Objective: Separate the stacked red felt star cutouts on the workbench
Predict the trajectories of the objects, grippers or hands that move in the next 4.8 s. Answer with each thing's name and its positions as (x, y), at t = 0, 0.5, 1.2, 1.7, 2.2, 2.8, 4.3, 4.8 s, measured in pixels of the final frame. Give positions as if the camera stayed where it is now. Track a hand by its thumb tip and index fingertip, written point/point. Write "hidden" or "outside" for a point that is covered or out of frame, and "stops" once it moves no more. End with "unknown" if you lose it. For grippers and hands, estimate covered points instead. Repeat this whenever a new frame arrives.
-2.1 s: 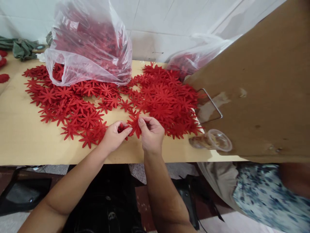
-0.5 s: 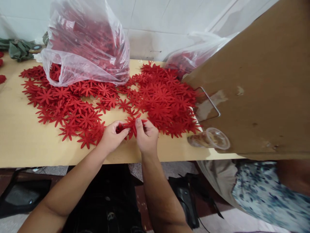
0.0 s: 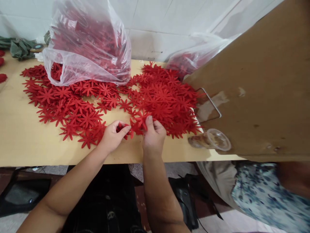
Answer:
left hand: (131, 127)/(127, 130) (130, 125)/(126, 127) (135, 130)/(131, 130) (133, 129)/(128, 128) (129, 128)/(129, 123) (128, 124)/(127, 125) (132, 126)/(129, 131) (133, 126)/(128, 136)
right hand: (149, 117)/(144, 123) (151, 118)/(149, 125) (149, 119)/(145, 129) (143, 126)/(137, 135) (167, 98)/(188, 85) (141, 126)/(140, 123) (175, 78)/(172, 78) (123, 80)/(121, 78)

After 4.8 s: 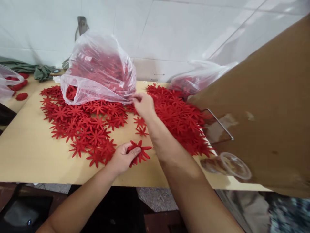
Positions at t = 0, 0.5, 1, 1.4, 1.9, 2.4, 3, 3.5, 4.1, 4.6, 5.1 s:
stack of red felt stars: (139, 151) (144, 151) (146, 153) (140, 150) (142, 151) (141, 151) (142, 151) (139, 151) (136, 144) (143, 145) (141, 146)
small bunch of red felt stars: hidden hidden hidden (133, 110) (129, 112) (127, 110) (127, 96) (136, 111) (146, 146) hidden hidden
left hand: (143, 148)/(138, 156) (146, 147)/(144, 155) (147, 150)/(146, 156) (142, 146)/(141, 153) (143, 147)/(143, 154) (143, 147)/(142, 153) (145, 147)/(141, 155) (141, 147)/(139, 153) (139, 141)/(138, 143) (143, 145)/(143, 151) (143, 145)/(140, 150)

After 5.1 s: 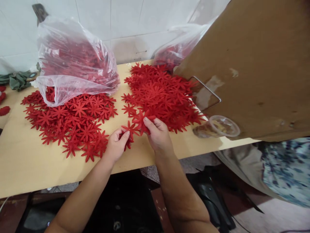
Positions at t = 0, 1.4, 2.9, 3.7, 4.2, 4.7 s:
stack of red felt stars: (129, 133) (128, 131) (126, 131) (134, 120) (142, 120) (145, 120)
left hand: (130, 131)/(129, 137) (129, 132)/(128, 137) (129, 132)/(126, 135) (138, 121)/(138, 118) (150, 117)/(147, 115) (151, 120)/(147, 117)
right hand: (144, 119)/(142, 120) (165, 111)/(161, 123) (170, 104)/(162, 113) (162, 108)/(163, 106) (169, 92)/(180, 79) (159, 100)/(155, 106)

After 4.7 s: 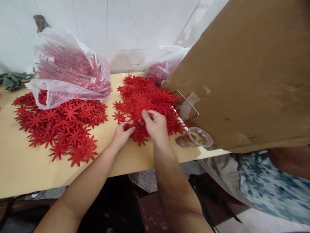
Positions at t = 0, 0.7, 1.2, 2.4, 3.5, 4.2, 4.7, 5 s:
right hand: (143, 110)/(141, 115) (134, 124)/(134, 123) (149, 111)/(157, 104) (132, 124)/(133, 122) (137, 124)/(138, 125) (150, 116)/(156, 116) (138, 122)/(140, 119) (136, 122)/(136, 125)

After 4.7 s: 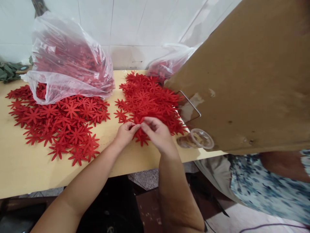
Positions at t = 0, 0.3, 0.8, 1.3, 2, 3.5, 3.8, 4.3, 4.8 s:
pile of loose red felt stars: (149, 104) (149, 104) (149, 104) (148, 108) stops
left hand: (139, 125)/(137, 130) (140, 127)/(138, 128) (140, 127)/(137, 130) (143, 129)/(137, 119) (121, 166)/(129, 161) (76, 152)/(79, 149) (80, 152)/(83, 149) (80, 151)/(82, 149) (78, 145)/(80, 136)
right hand: (143, 121)/(144, 118) (140, 121)/(140, 124) (160, 110)/(160, 115) (148, 114)/(157, 108) (134, 137)/(134, 130) (141, 108)/(148, 101) (122, 113)/(127, 104) (98, 119)/(99, 115) (100, 115)/(101, 116)

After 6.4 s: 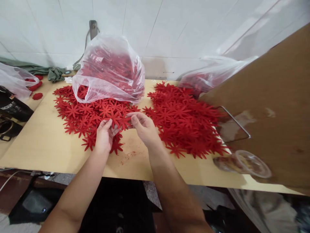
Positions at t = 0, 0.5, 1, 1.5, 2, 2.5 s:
thin stack of red felt stars: (120, 121) (138, 124) (134, 131) (135, 141) (137, 144) (140, 146)
left hand: (113, 120)/(109, 123) (105, 115)/(115, 117) (118, 123)/(118, 112) (125, 128)/(135, 124) (139, 139)/(137, 123) (126, 126)/(128, 117)
right hand: (128, 116)/(126, 118) (142, 121)/(143, 122) (135, 132)/(135, 131) (144, 132)/(138, 121) (142, 131)/(131, 120) (147, 141)/(127, 126)

